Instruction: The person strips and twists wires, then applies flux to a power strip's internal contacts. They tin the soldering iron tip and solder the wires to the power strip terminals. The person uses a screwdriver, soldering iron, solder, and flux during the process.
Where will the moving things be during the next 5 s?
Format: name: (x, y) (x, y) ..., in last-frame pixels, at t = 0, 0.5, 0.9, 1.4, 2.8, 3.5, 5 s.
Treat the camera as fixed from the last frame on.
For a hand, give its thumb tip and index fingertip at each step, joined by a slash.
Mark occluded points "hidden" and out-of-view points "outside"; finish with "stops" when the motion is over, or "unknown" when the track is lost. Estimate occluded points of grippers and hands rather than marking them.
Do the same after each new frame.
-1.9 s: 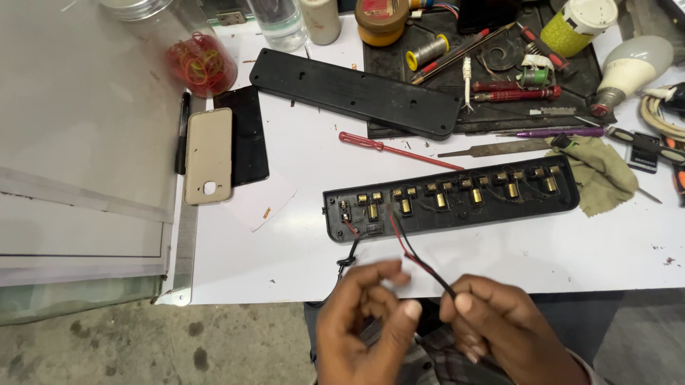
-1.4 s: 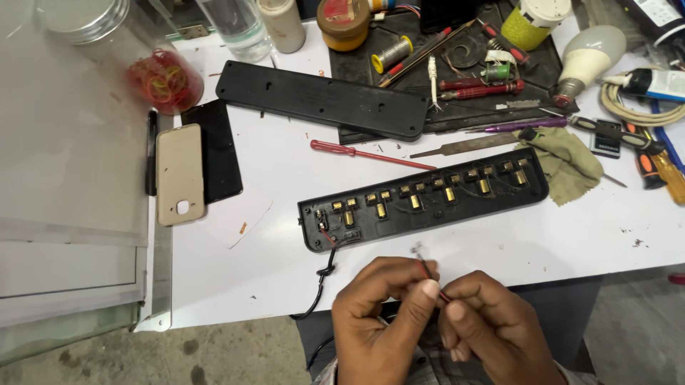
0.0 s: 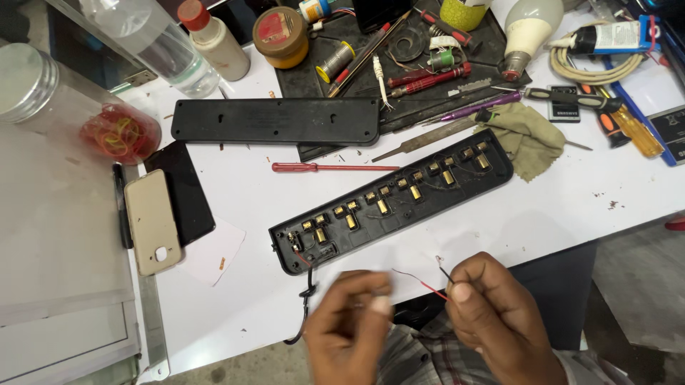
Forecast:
black cord with red and black wire ends: (449, 295) (455, 305) (439, 305) (435, 308) (440, 344) (430, 357) (437, 339)
left hand: (375, 294)/(376, 281) (415, 306)/(414, 281) (424, 305)/(428, 298) (422, 303)/(420, 288) (418, 323)/(413, 300) (402, 332)/(406, 331) (412, 327)/(419, 318)
right hand: (463, 290)/(455, 299) (453, 308)/(452, 300) (452, 314)/(446, 310) (445, 315)/(445, 322) (455, 340)/(460, 346) (444, 357)/(451, 362) (454, 332)/(455, 338)

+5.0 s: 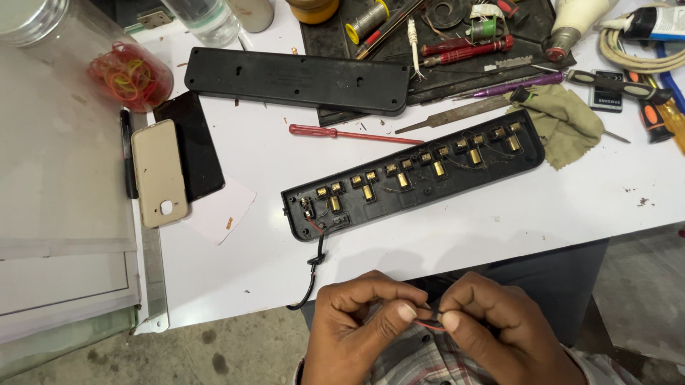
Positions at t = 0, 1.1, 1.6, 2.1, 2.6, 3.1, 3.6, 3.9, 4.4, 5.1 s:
black cord with red and black wire ends: (435, 320) (471, 303) (532, 266) (547, 289) (555, 299) (431, 310) (292, 322) (252, 267) (277, 271) (302, 268)
left hand: (412, 305)/(419, 297) (405, 292)/(404, 272) (346, 240)/(324, 214) (336, 264)/(284, 198) (328, 273)/(310, 258) (414, 334)/(408, 319) (310, 316)/(322, 317) (273, 285)/(290, 292) (282, 281)/(301, 291) (296, 276)/(309, 289)
right hand: (451, 315)/(451, 320) (481, 307)/(476, 300) (497, 257)/(502, 254) (477, 268)/(488, 261) (495, 277)/(496, 277) (458, 332)/(462, 346) (419, 272)/(412, 234) (397, 263)/(391, 233) (395, 262)/(385, 231) (378, 249)/(369, 205)

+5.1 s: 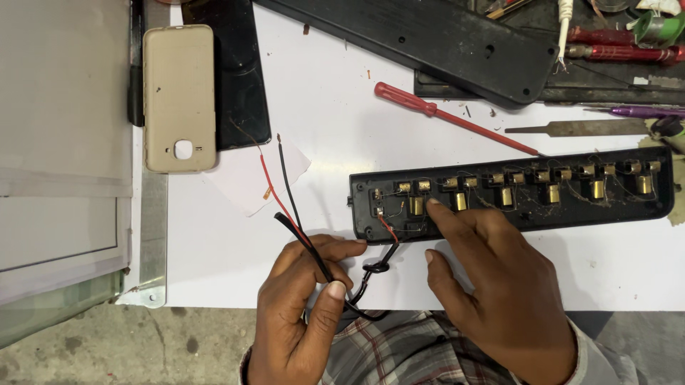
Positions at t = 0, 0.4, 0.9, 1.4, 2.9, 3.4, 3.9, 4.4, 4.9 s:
open black power strip with brass contacts: (512, 195) (512, 195) (512, 195) (512, 195) (512, 195) (512, 195) (512, 195) (505, 210) (499, 233)
black cord with red and black wire ends: (303, 237) (302, 239) (302, 235) (293, 228) (342, 302) (361, 246) stops
left hand: (338, 275)/(344, 289) (339, 277)/(345, 289) (338, 275)/(344, 290) (334, 273)/(342, 285) outside/(2, 377) outside (246, 293)/(241, 294) (375, 240)/(325, 191) (408, 236)/(343, 173)
right hand: (431, 259)/(435, 207) (427, 259)/(432, 205) (427, 259)/(432, 204) (427, 268)/(432, 214) (449, 284)/(450, 249) (445, 293)/(442, 261) (471, 275)/(479, 230) (485, 245)/(519, 156) (488, 255)/(485, 192)

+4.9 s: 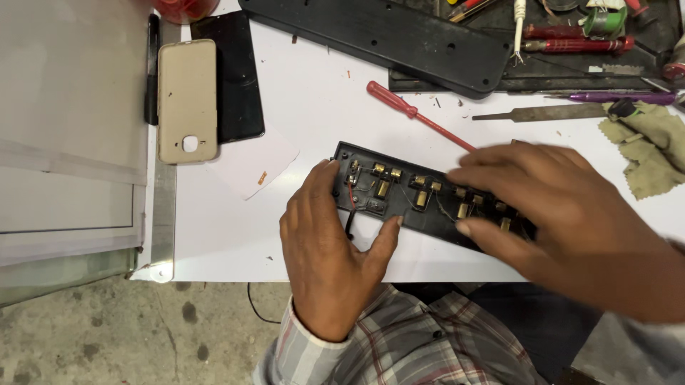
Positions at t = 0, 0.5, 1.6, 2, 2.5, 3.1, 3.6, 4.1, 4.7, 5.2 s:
open black power strip with brass contacts: (471, 211) (466, 216) (465, 217) (467, 216) (467, 215) (467, 217) (468, 215) (466, 213) (484, 215) (484, 215)
left hand: (393, 221)/(330, 163) (398, 223)/(331, 166) (396, 222)/(345, 183) (388, 202)/(373, 196) (384, 199)/(372, 199) (381, 194)/(367, 187) (383, 198)/(369, 185) (376, 214)/(326, 172) (291, 221)/(260, 185) (279, 223)/(250, 196)
right hand: (464, 234)/(458, 175) (408, 189)/(401, 174) (400, 185)/(399, 177) (400, 181)/(397, 175) (404, 175)/(389, 162) (439, 201)/(394, 170) (453, 202)/(419, 162) (499, 271)/(517, 193) (609, 227)/(589, 194) (626, 215)/(590, 197)

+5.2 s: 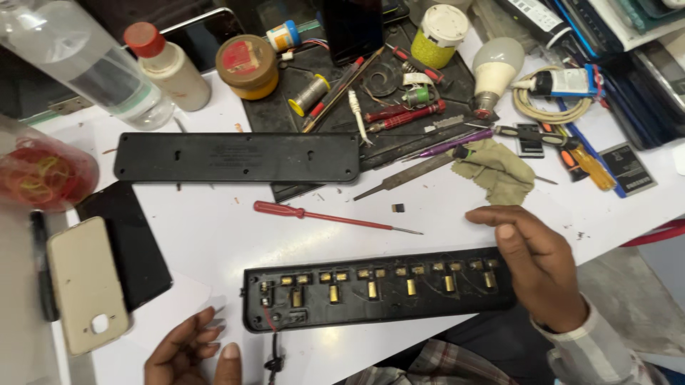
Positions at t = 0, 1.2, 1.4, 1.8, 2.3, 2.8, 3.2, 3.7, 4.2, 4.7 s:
black power strip back cover: (237, 157) (237, 157) (237, 157) (247, 150) (236, 110) (221, 119) stops
round jar of yellow flux: (252, 76) (256, 72) (270, 68) (361, 117) (396, 156) (328, 164) (300, 154) (277, 148) (279, 155) (225, 141)
round brown jar lid with red label: (245, 59) (247, 54) (262, 48) (370, 98) (409, 141) (336, 145) (327, 105) (381, 71) (376, 110) (375, 114)
left hand: (229, 342)/(190, 327) (256, 331)/(218, 316) (254, 327)/(216, 301) (240, 179)/(245, 103) (226, 147)/(216, 74) (306, 191)/(271, 104) (312, 187)/(272, 110) (295, 182)/(253, 116) (298, 188)/(256, 124) (258, 171)/(195, 115)
right hand: (503, 227)/(476, 218) (243, 87)/(262, 31) (259, 78)/(284, 30) (365, 134)/(378, 56) (399, 183)/(410, 101) (331, 183)/(334, 109) (323, 142)/(327, 68) (374, 101)/(372, 32) (397, 115)/(401, 62) (486, 147)/(488, 136)

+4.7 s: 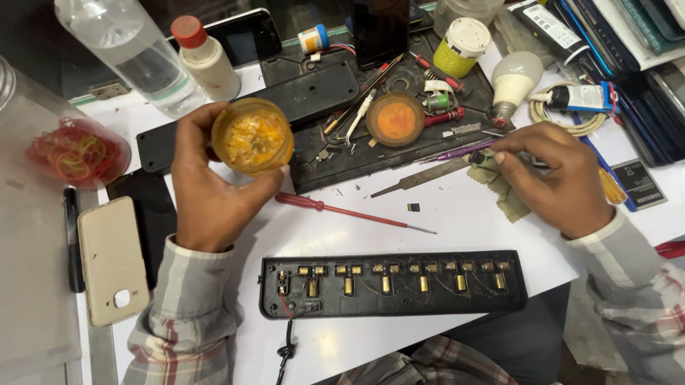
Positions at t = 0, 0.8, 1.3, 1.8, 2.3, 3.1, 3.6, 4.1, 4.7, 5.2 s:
round jar of yellow flux: (253, 136) (232, 139) (249, 149) (259, 154) (284, 159) (305, 165) (325, 173) (340, 185) stops
orange and black screwdriver: (577, 169) (577, 169) (577, 169) (582, 174) (649, 179) (500, 187) (501, 163) (436, 165) (423, 165) (422, 163)
left hand: (280, 167)/(226, 110) (258, 170)/(207, 115) (271, 182)/(228, 123) (286, 186)/(240, 127) (309, 193)/(266, 136) (326, 197)/(289, 139) (343, 209)/(311, 140) (357, 217)/(327, 149) stops
right hand: (500, 159)/(502, 149) (488, 175)/(497, 180) (426, 234)/(417, 222) (578, 188)/(597, 183) (628, 182)/(641, 174) (494, 190)/(500, 172) (479, 174)/(463, 157) (407, 182)/(400, 162) (397, 183)/(396, 166) (394, 183)/(393, 166)

